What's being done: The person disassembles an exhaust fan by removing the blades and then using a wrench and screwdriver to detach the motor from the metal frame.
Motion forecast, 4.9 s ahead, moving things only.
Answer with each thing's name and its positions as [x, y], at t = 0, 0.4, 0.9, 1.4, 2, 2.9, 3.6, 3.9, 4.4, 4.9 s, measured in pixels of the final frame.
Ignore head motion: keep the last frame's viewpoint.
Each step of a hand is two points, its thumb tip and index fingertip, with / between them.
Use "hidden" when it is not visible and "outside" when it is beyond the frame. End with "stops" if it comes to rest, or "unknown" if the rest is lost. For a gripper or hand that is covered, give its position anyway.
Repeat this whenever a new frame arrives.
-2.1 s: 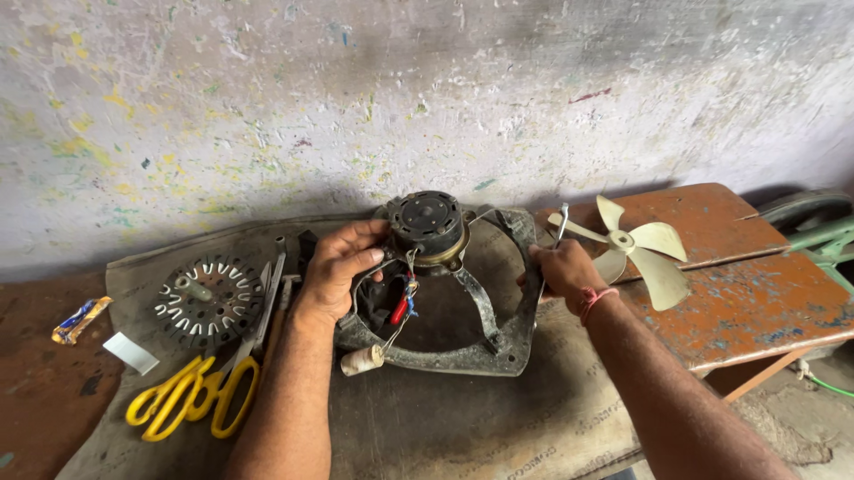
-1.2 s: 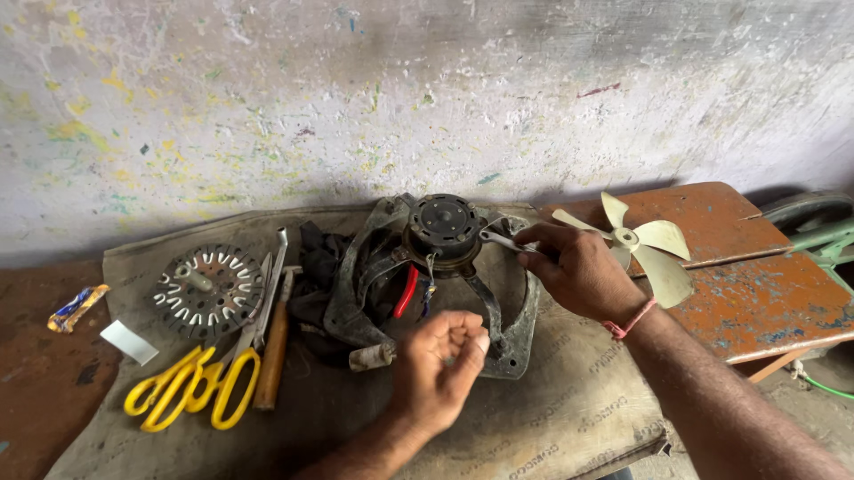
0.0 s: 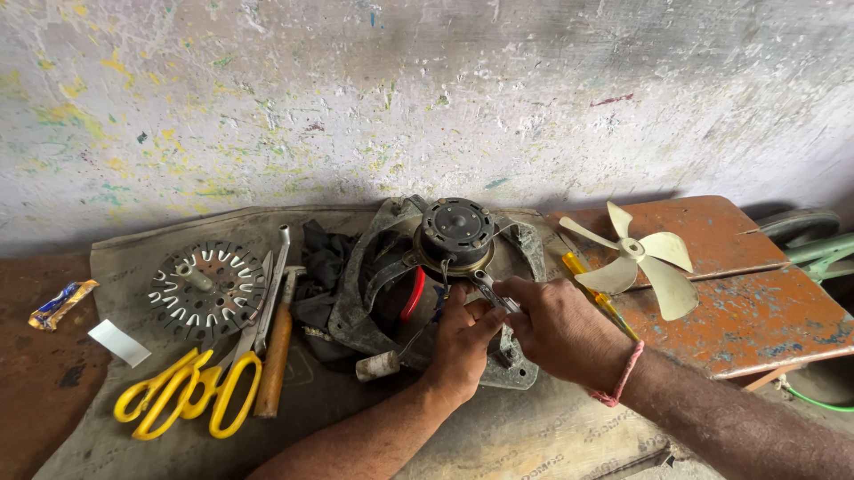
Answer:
silver ring wrench: [510, 305] [532, 256] [537, 307] [545, 288] [520, 273] [503, 302] [490, 295] [491, 297] [514, 289] [509, 239]
right hand: [514, 312]/[497, 291] [542, 261]/[528, 257] [545, 320]/[519, 300] [555, 321]/[544, 310] [546, 291]/[517, 258] [547, 342]/[510, 279] [524, 342]/[507, 287] [527, 345]/[508, 284] [546, 294]/[517, 283] [516, 245]/[511, 220]

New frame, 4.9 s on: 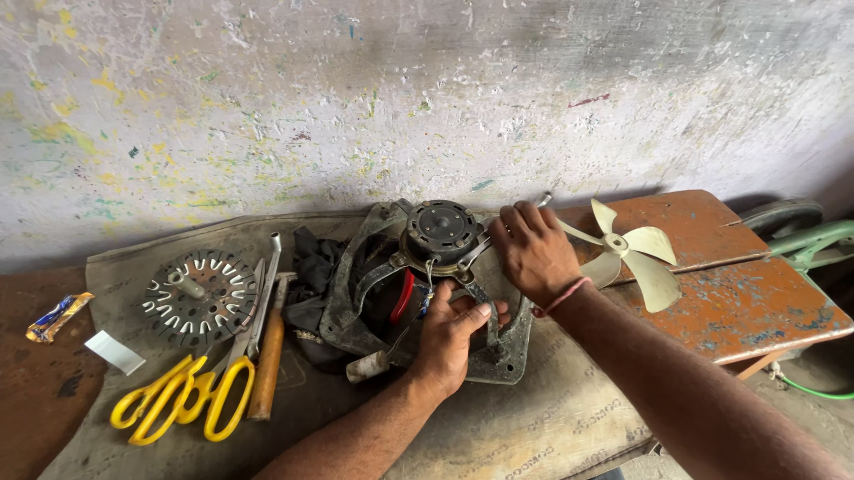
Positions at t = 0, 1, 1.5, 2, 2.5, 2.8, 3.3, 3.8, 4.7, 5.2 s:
exhaust fan metal frame with motor: [430, 276] [430, 278] [436, 283] [433, 282] [439, 278] [436, 277] [438, 274] [441, 277] [451, 281] [451, 279]
silver ring wrench: [499, 236] [482, 294] [494, 247] [516, 250] [496, 285] [485, 290] [502, 260] [523, 251] [542, 279] [542, 279]
left hand: [488, 306]/[481, 285] [491, 307]/[478, 281] [492, 310]/[483, 291] [491, 310]/[482, 288] [495, 312]/[486, 285] [494, 311]/[478, 280] [491, 307]/[485, 284] [491, 307]/[490, 292] [470, 277]/[466, 275] [460, 274]/[464, 269]
right hand: [505, 242]/[500, 217] [520, 331]/[496, 285] [509, 230]/[499, 229] [533, 278]/[516, 244] [532, 324]/[506, 284] [515, 329]/[509, 311] [518, 245]/[509, 262] [535, 265]/[537, 259] [486, 305]/[470, 295] [494, 308]/[473, 286]

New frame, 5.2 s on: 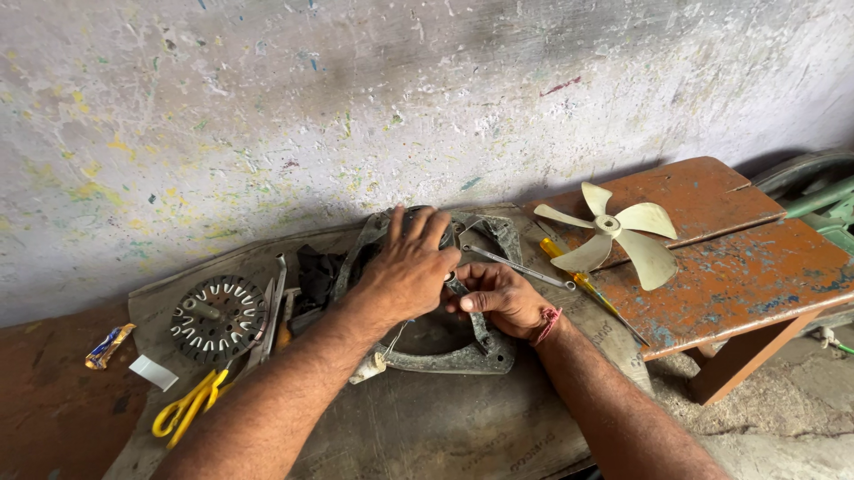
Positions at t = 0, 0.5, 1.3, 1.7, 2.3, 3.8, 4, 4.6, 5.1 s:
left hand: [433, 274]/[437, 270] [445, 278]/[443, 271] [438, 273]/[438, 273] [441, 269]/[441, 268] [450, 275]/[442, 262] [443, 283]/[440, 266] [446, 288]/[438, 267] [441, 280]/[442, 270] [452, 276]/[440, 259]

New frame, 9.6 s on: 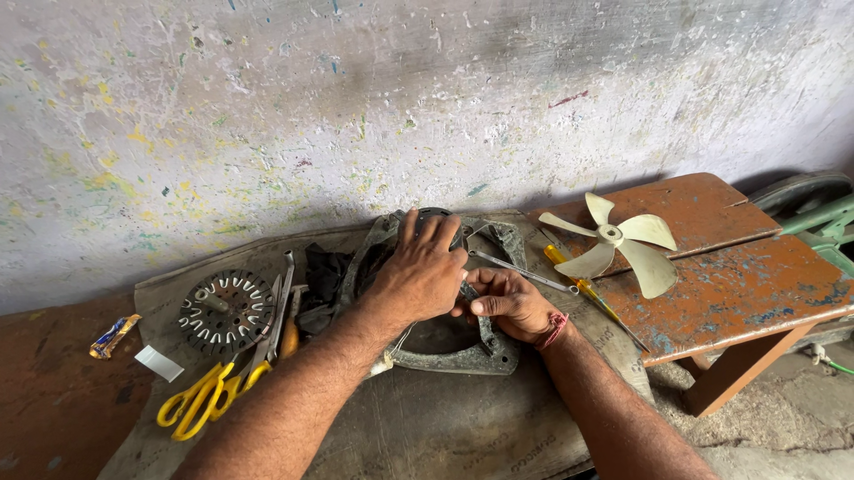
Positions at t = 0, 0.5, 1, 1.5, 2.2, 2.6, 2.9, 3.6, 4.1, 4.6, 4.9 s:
small metal bolt: hidden hidden hidden [461, 277] [460, 277] [460, 276] [468, 274] [489, 270] stops
left hand: [459, 275]/[447, 265] [455, 277]/[444, 269] [453, 278]/[448, 275] [468, 323]/[456, 312] [465, 314]/[457, 309] [459, 300]/[457, 297] [465, 271]/[466, 276] [484, 261]/[481, 265] [485, 258]/[479, 261] [481, 264]/[481, 259] [480, 263]/[480, 260]
right hand: [474, 307]/[457, 286] [473, 306]/[456, 285] [478, 299]/[461, 282] [483, 294]/[458, 279] [460, 298]/[452, 286] [469, 284]/[465, 281] [492, 278]/[489, 274] [489, 278]/[490, 273] stops

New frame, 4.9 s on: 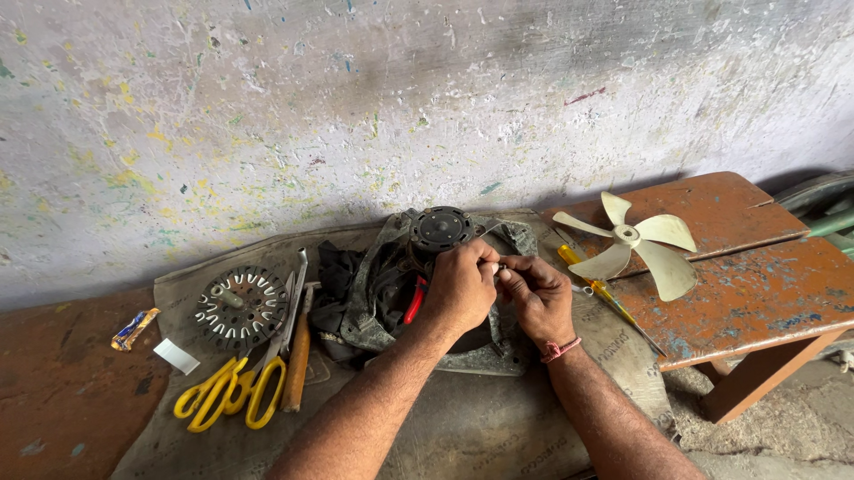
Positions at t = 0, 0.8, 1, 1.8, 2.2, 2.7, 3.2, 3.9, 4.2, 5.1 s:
right hand: [502, 273]/[501, 265] [509, 268]/[504, 281] [512, 271]/[508, 278] [515, 273]/[509, 268] [507, 279]/[510, 273] [509, 273]/[510, 269] [511, 264]/[511, 265] [506, 266]/[503, 274] [513, 260]/[501, 279] [510, 267]/[510, 249]

